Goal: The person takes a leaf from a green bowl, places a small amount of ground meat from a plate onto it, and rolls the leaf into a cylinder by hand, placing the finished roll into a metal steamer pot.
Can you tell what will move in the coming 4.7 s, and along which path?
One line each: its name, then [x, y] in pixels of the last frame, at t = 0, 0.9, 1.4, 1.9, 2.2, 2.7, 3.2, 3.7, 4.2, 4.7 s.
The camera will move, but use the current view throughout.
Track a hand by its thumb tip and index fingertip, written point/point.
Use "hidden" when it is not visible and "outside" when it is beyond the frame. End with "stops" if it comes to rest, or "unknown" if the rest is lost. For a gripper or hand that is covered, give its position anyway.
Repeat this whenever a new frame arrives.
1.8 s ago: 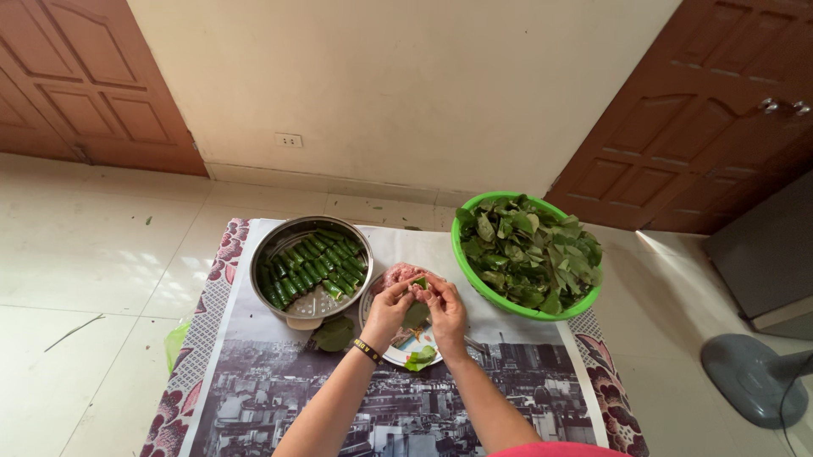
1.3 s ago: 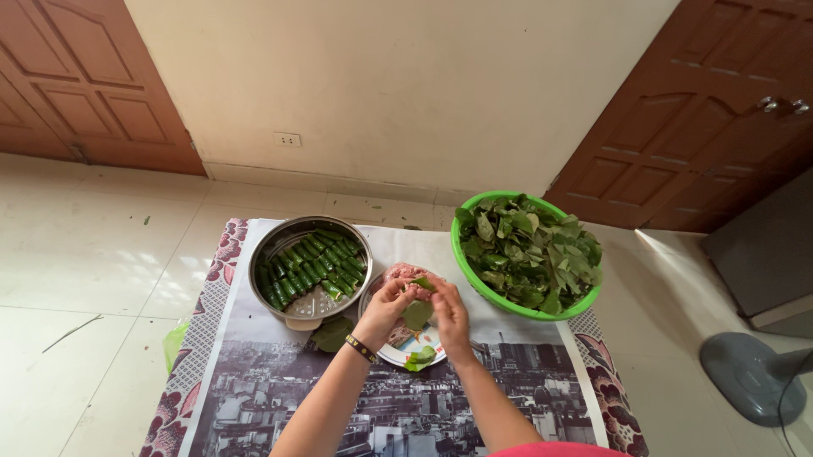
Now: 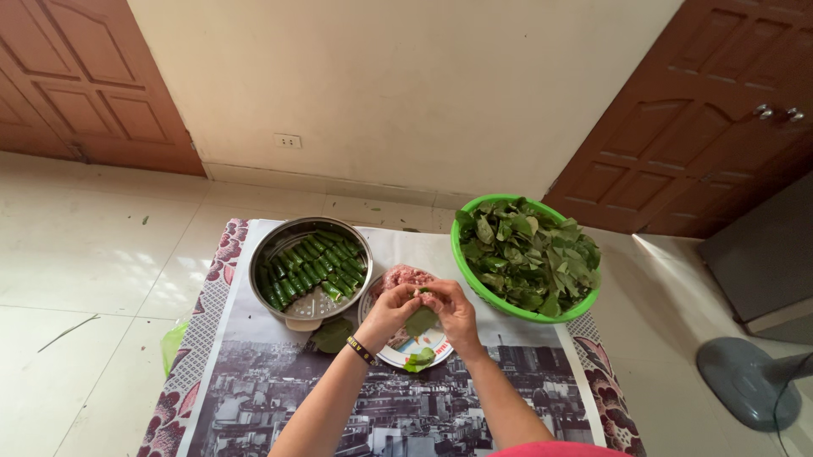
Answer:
green leaf roll with meat filling: [420, 312] [417, 311] [431, 293] [427, 296] [424, 296] [421, 298] [409, 295] [317, 290] hidden hidden
left hand: [420, 299]/[425, 296] [419, 300]/[420, 289] [421, 300]/[424, 286] [421, 302]/[418, 300] [417, 300]/[413, 304] [418, 300]/[416, 300] [406, 297]/[408, 294] [328, 289]/[323, 289] [320, 291]/[310, 291] [321, 286]/[316, 286]
right hand: [428, 302]/[425, 290] [431, 312]/[422, 286] [437, 299]/[426, 293] [429, 301]/[423, 300] [427, 301]/[420, 300] [429, 299]/[425, 296] [420, 302]/[420, 299] [397, 310]/[398, 289] [417, 319]/[417, 302] [421, 325]/[417, 316]

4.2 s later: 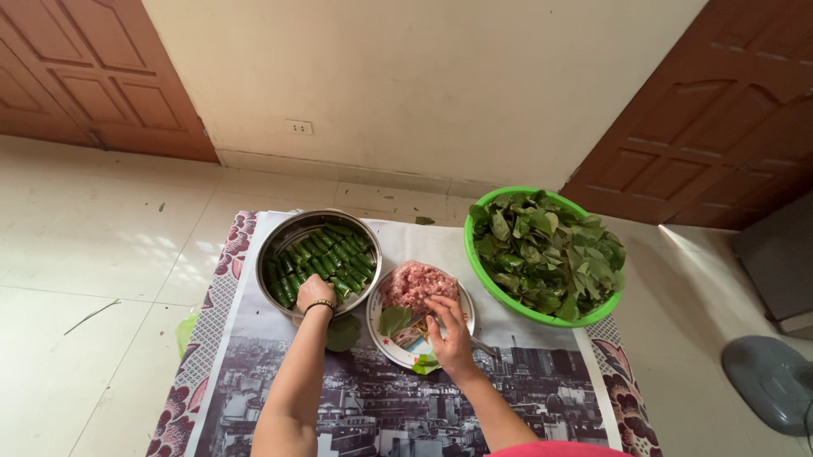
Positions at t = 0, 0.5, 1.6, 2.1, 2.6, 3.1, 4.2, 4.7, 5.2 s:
large green wrapping leaf: hidden hidden hidden hidden hidden hidden [476, 272] [441, 275] [427, 278]
left hand: [331, 285]/[321, 285] [333, 280]/[327, 280] [340, 207]/[348, 214] [354, 212]/[363, 216] [351, 220]/[360, 222] [375, 216]/[374, 219] [469, 273]/[464, 277] [432, 273]/[435, 264] [412, 276]/[418, 273]
right hand: [428, 318]/[427, 301] [432, 324]/[427, 314] [336, 386]/[302, 350] [342, 329]/[328, 294] [416, 296]/[411, 257] [490, 266]/[484, 248] [493, 269]/[492, 268] [465, 274]/[459, 276] [434, 287]/[433, 279]

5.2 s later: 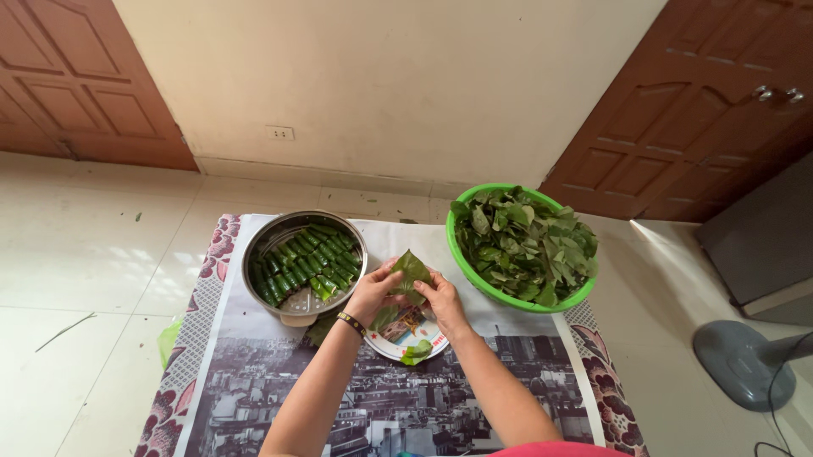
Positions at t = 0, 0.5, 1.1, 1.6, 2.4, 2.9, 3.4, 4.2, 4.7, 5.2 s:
large green wrapping leaf: [410, 274] [383, 288] [382, 303] [383, 307] [399, 291] [395, 290] [389, 294] stops
small green leaf: [385, 316] [393, 298] [402, 276] [385, 292] hidden hidden hidden hidden hidden hidden
left hand: [396, 272]/[402, 270] [371, 275]/[376, 277] [368, 292]/[371, 289] [383, 289]/[394, 294] [381, 286]/[389, 277] [378, 291]/[388, 285] [381, 284]/[390, 284] [394, 294]/[394, 292] [386, 297]/[387, 293] [380, 298]/[384, 286]
right hand: [417, 282]/[416, 275] [397, 298]/[392, 300] [410, 291]/[409, 286] [399, 314]/[394, 308] [400, 297]/[400, 287] [395, 300]/[400, 282] [409, 306]/[395, 279] [400, 282]/[400, 290] [400, 290]/[397, 295] [407, 287]/[402, 290]

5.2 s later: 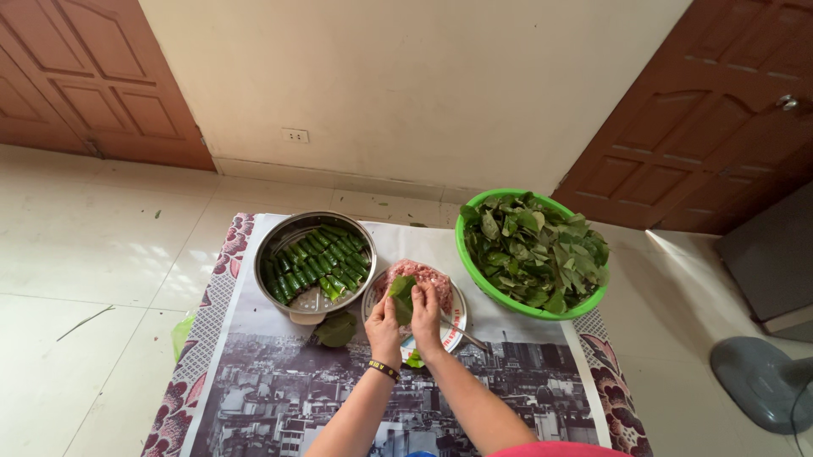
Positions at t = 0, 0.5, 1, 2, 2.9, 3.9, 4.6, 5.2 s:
large green wrapping leaf: [401, 297] [405, 298] [407, 297] [396, 307] [382, 324] [384, 325] [388, 324] [377, 315]
metal spoon: [462, 334] [462, 334] [462, 334] [462, 334] [445, 313] [423, 328] [423, 318] [443, 334]
left hand: [390, 298]/[393, 287] [402, 296]/[406, 296] [402, 296]/[404, 296] [396, 306]/[396, 307] [380, 318]/[379, 323] [381, 319]/[380, 322] [386, 320]/[382, 317] [372, 313]/[369, 310]
right hand: [416, 288]/[411, 291] [425, 287]/[418, 285] [418, 301]/[412, 304] [406, 299]/[406, 297] [453, 327]/[443, 309] [440, 340]/[430, 332] [436, 330]/[424, 323] [394, 334]/[391, 328]

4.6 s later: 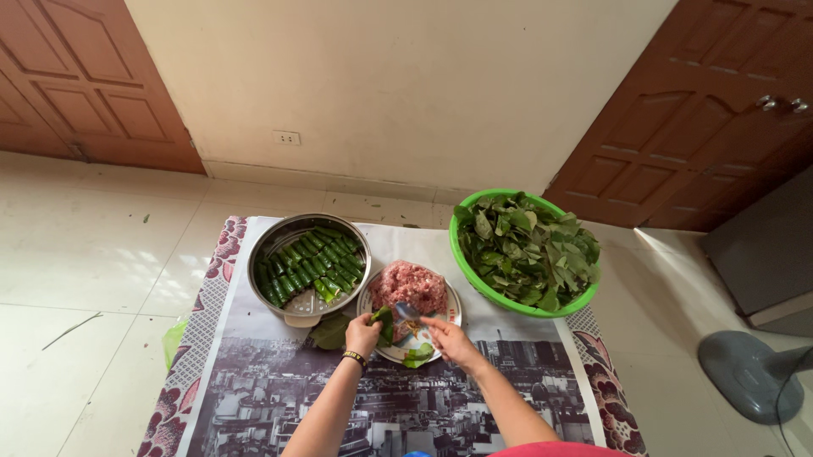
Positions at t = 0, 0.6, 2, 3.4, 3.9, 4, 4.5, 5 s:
large green wrapping leaf: [384, 324] [372, 316] [391, 307] [396, 310] [403, 310] [402, 310] [405, 304] [415, 291]
metal spoon: [418, 317] [439, 332] [423, 323] [428, 330] stops
left hand: [382, 320]/[378, 317] [368, 314]/[365, 310] [390, 294]/[391, 290] [396, 298]/[398, 291] [400, 296]/[405, 290] [402, 296]/[406, 289] [400, 296]/[406, 294] [419, 308]/[410, 295]
right hand: [432, 329]/[420, 323] [390, 334]/[387, 328] [426, 328]/[427, 332] [404, 300]/[405, 288] [416, 291]/[414, 272] [409, 293]/[402, 288] [413, 307]/[403, 298] [422, 295]/[418, 291]

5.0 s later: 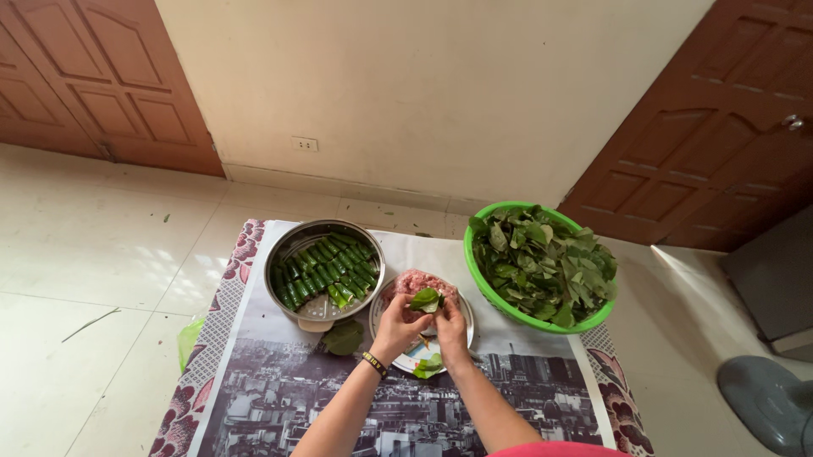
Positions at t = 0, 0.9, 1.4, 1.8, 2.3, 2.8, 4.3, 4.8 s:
large green wrapping leaf: [426, 300] [424, 300] [408, 305] [375, 293] hidden hidden hidden hidden
broad green leaf: hidden hidden hidden hidden hidden hidden [472, 299] [444, 310]
left hand: [429, 317]/[420, 303] [419, 304]/[418, 305] [417, 307]/[417, 304] [373, 292]/[375, 290] [320, 294]/[318, 295] [316, 288]/[314, 289] [473, 310]/[476, 305] [432, 302]/[427, 285]
right hand: [433, 304]/[428, 300] [429, 304]/[426, 303] [427, 303]/[425, 301] [386, 316]/[385, 299] [410, 317]/[409, 299] [417, 332]/[412, 319] [482, 314]/[477, 308] [462, 314]/[462, 314]

